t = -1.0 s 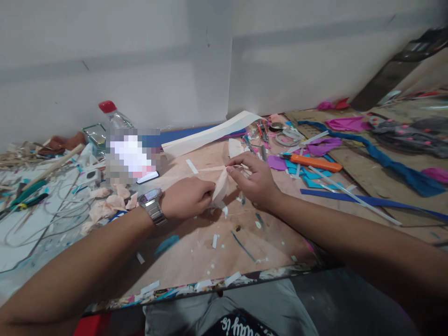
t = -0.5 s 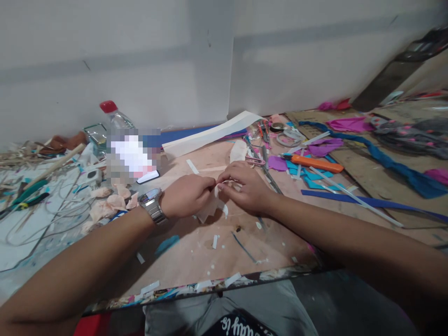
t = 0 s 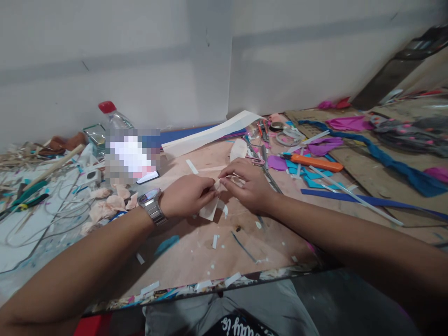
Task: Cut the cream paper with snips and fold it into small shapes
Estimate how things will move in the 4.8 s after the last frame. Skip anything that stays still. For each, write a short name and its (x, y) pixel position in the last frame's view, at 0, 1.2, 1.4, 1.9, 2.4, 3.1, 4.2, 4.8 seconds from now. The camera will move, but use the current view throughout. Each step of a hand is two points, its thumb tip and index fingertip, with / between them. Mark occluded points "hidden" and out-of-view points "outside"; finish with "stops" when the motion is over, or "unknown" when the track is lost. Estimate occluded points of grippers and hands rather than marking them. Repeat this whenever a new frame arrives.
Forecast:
right hand: (221, 180)/(221, 180) (219, 185)/(217, 186) (219, 184)/(217, 184) (219, 187)/(216, 186) stops

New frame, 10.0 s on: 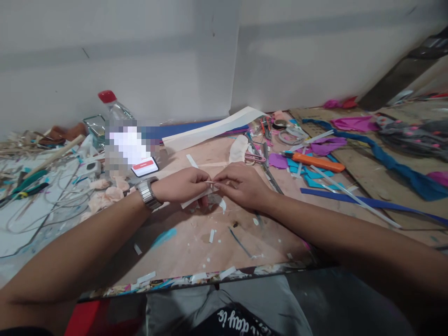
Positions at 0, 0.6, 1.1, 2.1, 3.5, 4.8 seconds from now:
left hand: (215, 187)/(211, 197) (218, 186)/(211, 198) (219, 182)/(214, 194) (217, 181)/(209, 190) (219, 178)/(215, 182) (211, 179)/(209, 185)

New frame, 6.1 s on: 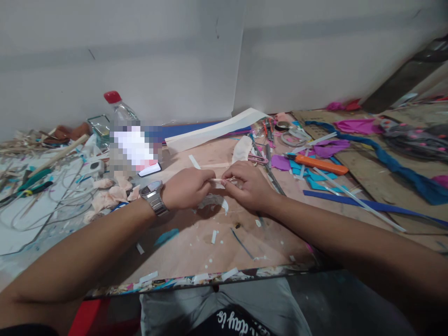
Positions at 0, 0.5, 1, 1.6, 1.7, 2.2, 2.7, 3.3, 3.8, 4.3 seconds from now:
left hand: (209, 182)/(209, 190) (213, 187)/(213, 192) (215, 187)/(212, 194) (212, 188)/(212, 192) (212, 188)/(212, 192) (220, 184)/(212, 192) (220, 183)/(213, 192) (220, 182)/(212, 193) (220, 187)/(214, 192) (211, 182)/(210, 190)

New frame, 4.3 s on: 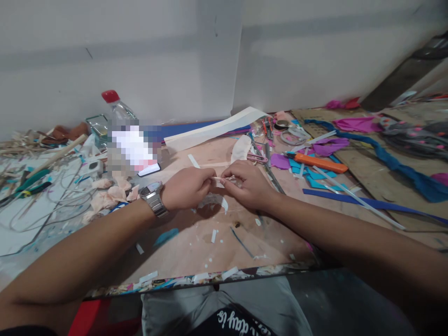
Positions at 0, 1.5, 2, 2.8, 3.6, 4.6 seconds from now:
left hand: (211, 181)/(210, 189) (217, 182)/(213, 191) (219, 181)/(211, 191) (224, 183)/(214, 195) (214, 187)/(214, 194) (220, 182)/(214, 191)

